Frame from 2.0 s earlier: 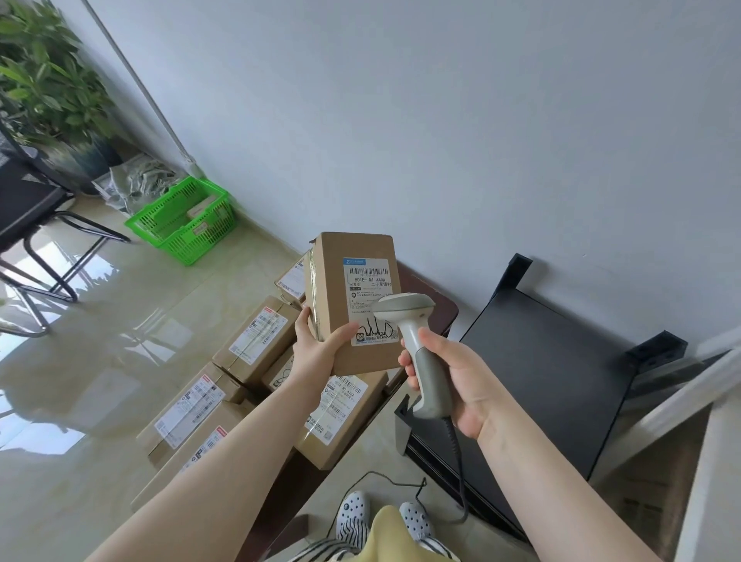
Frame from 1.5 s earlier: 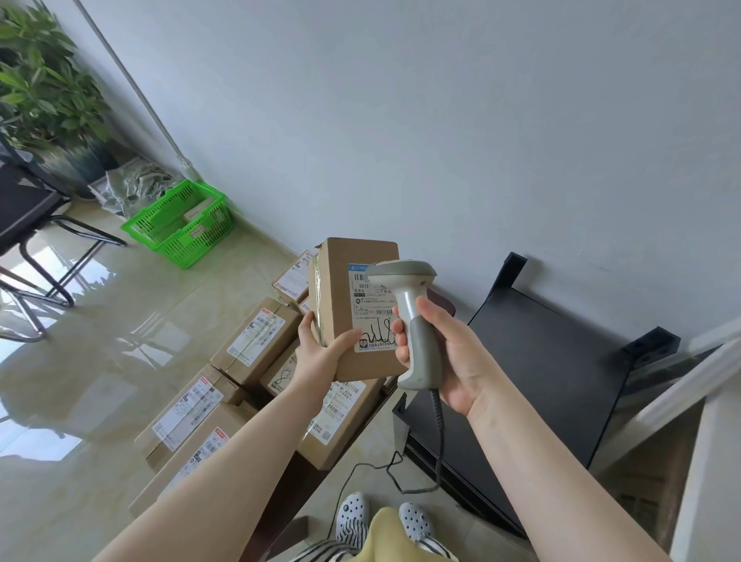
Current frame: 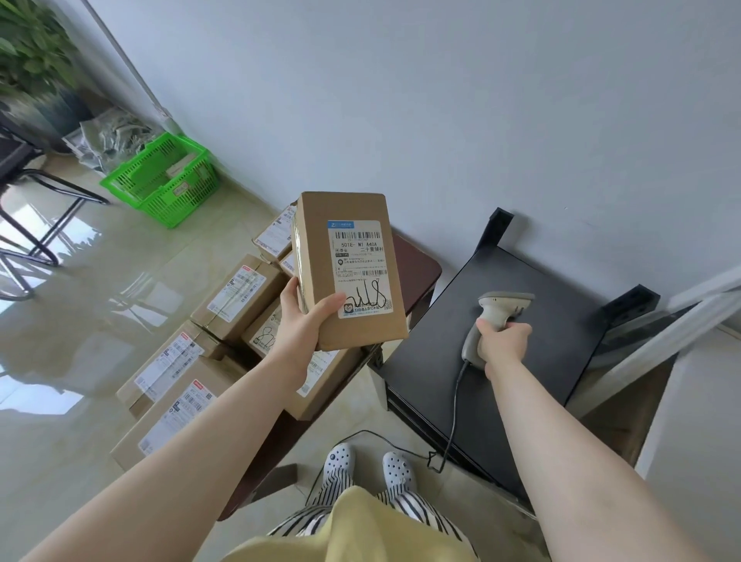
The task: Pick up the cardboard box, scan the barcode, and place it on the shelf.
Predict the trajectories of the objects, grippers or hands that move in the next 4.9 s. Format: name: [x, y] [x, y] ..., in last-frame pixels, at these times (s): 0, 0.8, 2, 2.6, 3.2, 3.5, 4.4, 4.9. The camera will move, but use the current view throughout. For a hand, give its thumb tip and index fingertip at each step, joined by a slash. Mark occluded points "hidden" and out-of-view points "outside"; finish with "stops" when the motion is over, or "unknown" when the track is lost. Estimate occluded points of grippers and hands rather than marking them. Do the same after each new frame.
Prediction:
cardboard box with handwritten label: [350, 270] [364, 307] outside outside outside outside outside outside
left hand: [349, 296]/[304, 274] [363, 330]/[306, 299] outside outside outside outside outside outside
right hand: [481, 320]/[503, 330] [416, 285]/[410, 289] outside outside outside outside outside outside

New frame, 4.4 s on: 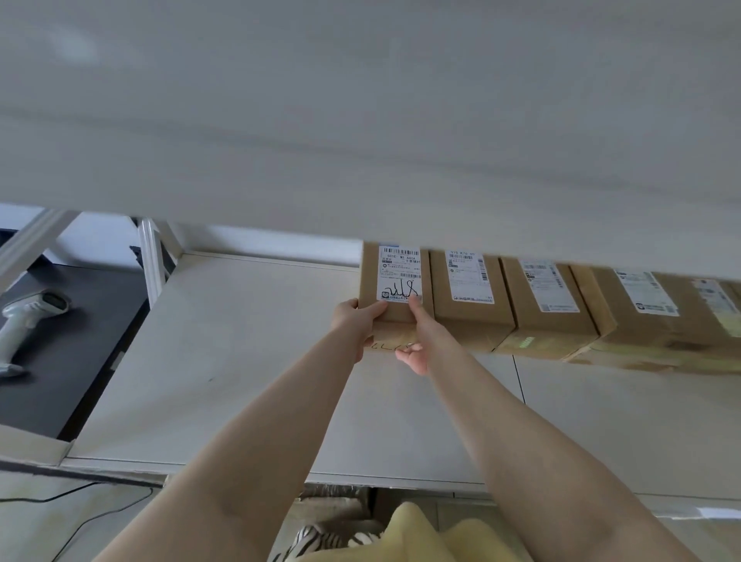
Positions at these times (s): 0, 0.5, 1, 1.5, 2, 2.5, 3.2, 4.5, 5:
left hand: [386, 305]/[379, 307] [387, 300]/[379, 302] [375, 302]/[345, 307] [149, 462]/[152, 450] outside outside outside outside outside
right hand: [406, 293]/[405, 317] [405, 289]/[404, 314] [399, 294]/[404, 323] [259, 390]/[257, 396] outside outside outside outside outside/[16, 317]

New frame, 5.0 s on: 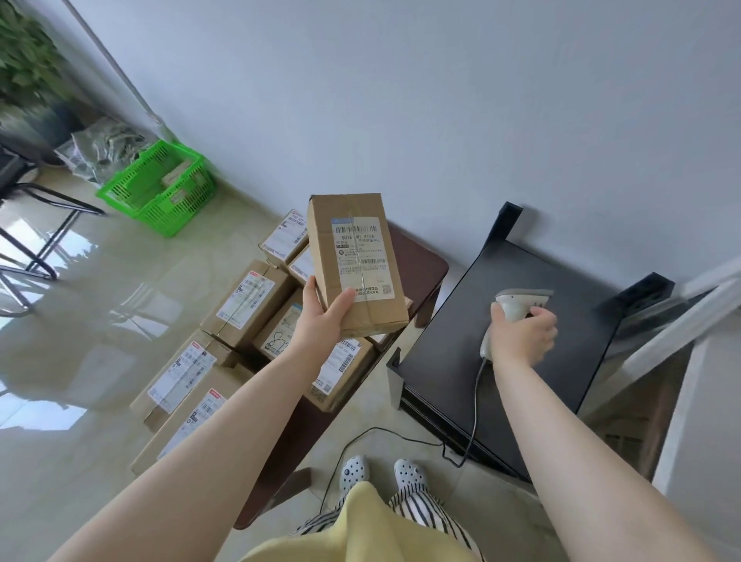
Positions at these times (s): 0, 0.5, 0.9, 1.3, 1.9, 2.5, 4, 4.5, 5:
gray handheld barcode scanner: [509, 315] [506, 296] [415, 287] [412, 290] [406, 263] [440, 263] [513, 308] stops
narrow taped cardboard box: [358, 264] [343, 272] [345, 259] [341, 263] [352, 268] [351, 268] [347, 310] outside outside
left hand: [352, 287]/[317, 268] [336, 293]/[298, 277] [341, 281]/[296, 266] [337, 286]/[292, 270] [349, 295]/[306, 275] [346, 294]/[304, 275] [346, 352]/[303, 327] outside outside
right hand: [495, 307]/[531, 316] [488, 298]/[507, 301] [411, 271]/[395, 288] [406, 272]/[388, 289] [399, 244]/[381, 264] [436, 244]/[424, 257] [421, 325]/[415, 339] outside outside

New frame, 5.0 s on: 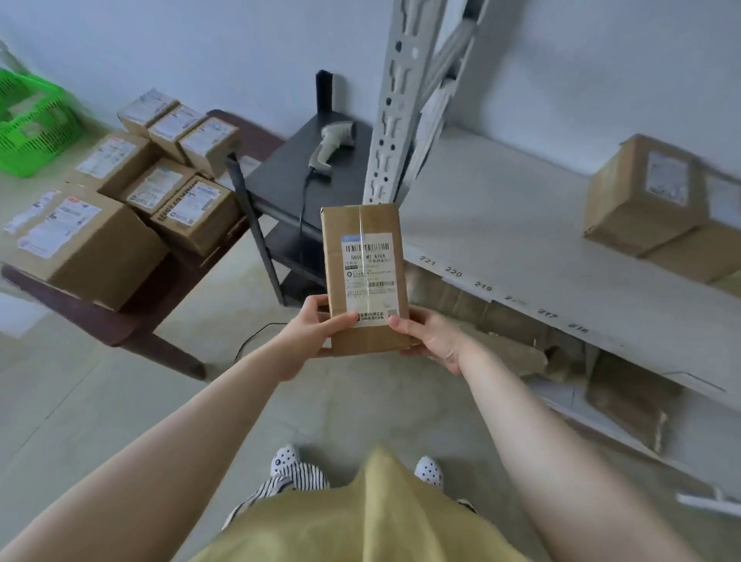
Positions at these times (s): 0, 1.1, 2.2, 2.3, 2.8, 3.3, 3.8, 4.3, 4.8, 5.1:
narrow taped cardboard box: [365, 278] [569, 201] [585, 181] [583, 181] [589, 177] [591, 184] [591, 184] hidden hidden hidden
left hand: [358, 314]/[338, 301] [568, 220]/[531, 218] [566, 194]/[548, 185] [567, 193]/[550, 184] [558, 196]/[536, 206] [471, 251]/[470, 255] [304, 265]/[312, 269] [133, 199]/[140, 206] [167, 201]/[173, 215] [179, 213]/[179, 237]
right hand: [387, 319]/[384, 316] [582, 216]/[576, 229] [596, 198]/[589, 210] [596, 198]/[588, 210] [587, 204]/[578, 220] [515, 245]/[511, 252] [368, 243]/[365, 251] [194, 201]/[197, 215] [198, 190]/[203, 202] [208, 202]/[216, 214]

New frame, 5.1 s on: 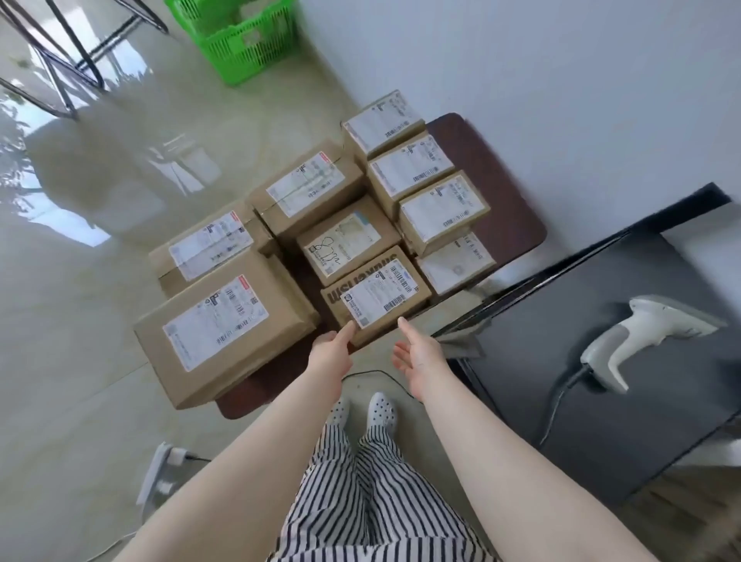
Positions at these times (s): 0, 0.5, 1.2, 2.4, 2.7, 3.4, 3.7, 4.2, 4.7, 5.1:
gray handheld barcode scanner: [637, 334] [637, 334] [637, 334] [637, 334] [643, 326] [642, 295] [650, 244] [634, 240] [634, 166] [606, 181]
cardboard box with black lettering: [377, 295] [388, 296] [385, 311] [536, 223] [511, 203] [491, 205] [487, 197] [476, 194] [489, 181] [497, 181]
left hand: [354, 320]/[340, 333] [364, 320]/[360, 324] [368, 324]/[344, 333] [542, 255]/[498, 239] [522, 222]/[468, 217] [494, 226]/[458, 222] [475, 218]/[461, 211] [465, 214]/[443, 202] [494, 202]/[448, 198] [521, 203]/[460, 201]
right hand: [396, 320]/[397, 331] [377, 314]/[386, 320] [374, 330]/[396, 334] [562, 251]/[542, 242] [651, 316]/[689, 344] [657, 288]/[647, 291] [704, 256]/[648, 264] [685, 252]/[617, 252] [673, 127]/[596, 155] [631, 146]/[572, 167]

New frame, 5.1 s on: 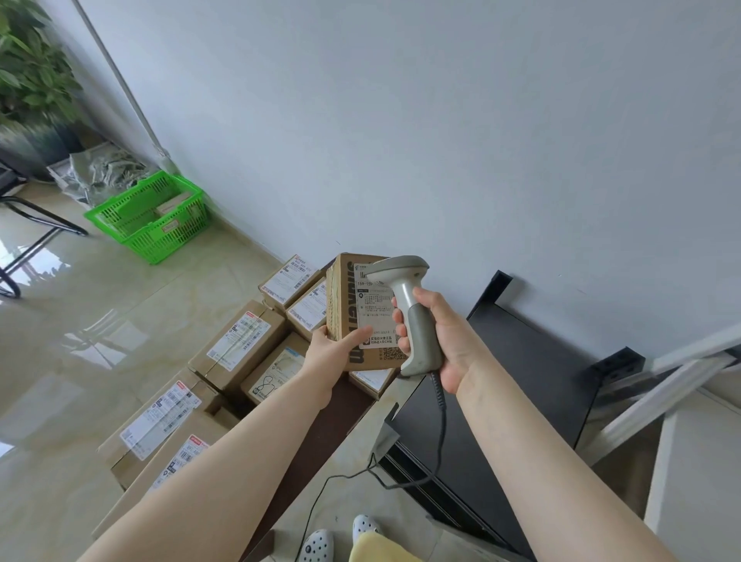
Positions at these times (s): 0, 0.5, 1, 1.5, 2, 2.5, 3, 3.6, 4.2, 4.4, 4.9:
gray handheld barcode scanner: [410, 306] [459, 324] [500, 375] stops
cardboard box with black lettering: [365, 312] [365, 311] [385, 316] [394, 320] [387, 325] [390, 554] outside outside outside outside outside
left hand: [375, 327]/[349, 328] [370, 326]/[342, 328] [391, 331]/[365, 336] [394, 339]/[372, 342] [397, 349]/[369, 343] outside outside outside outside outside outside
right hand: [406, 292]/[389, 305] [454, 310]/[448, 320] [493, 369]/[496, 378] [489, 366]/[496, 381] [463, 333]/[469, 340] outside outside outside outside outside outside

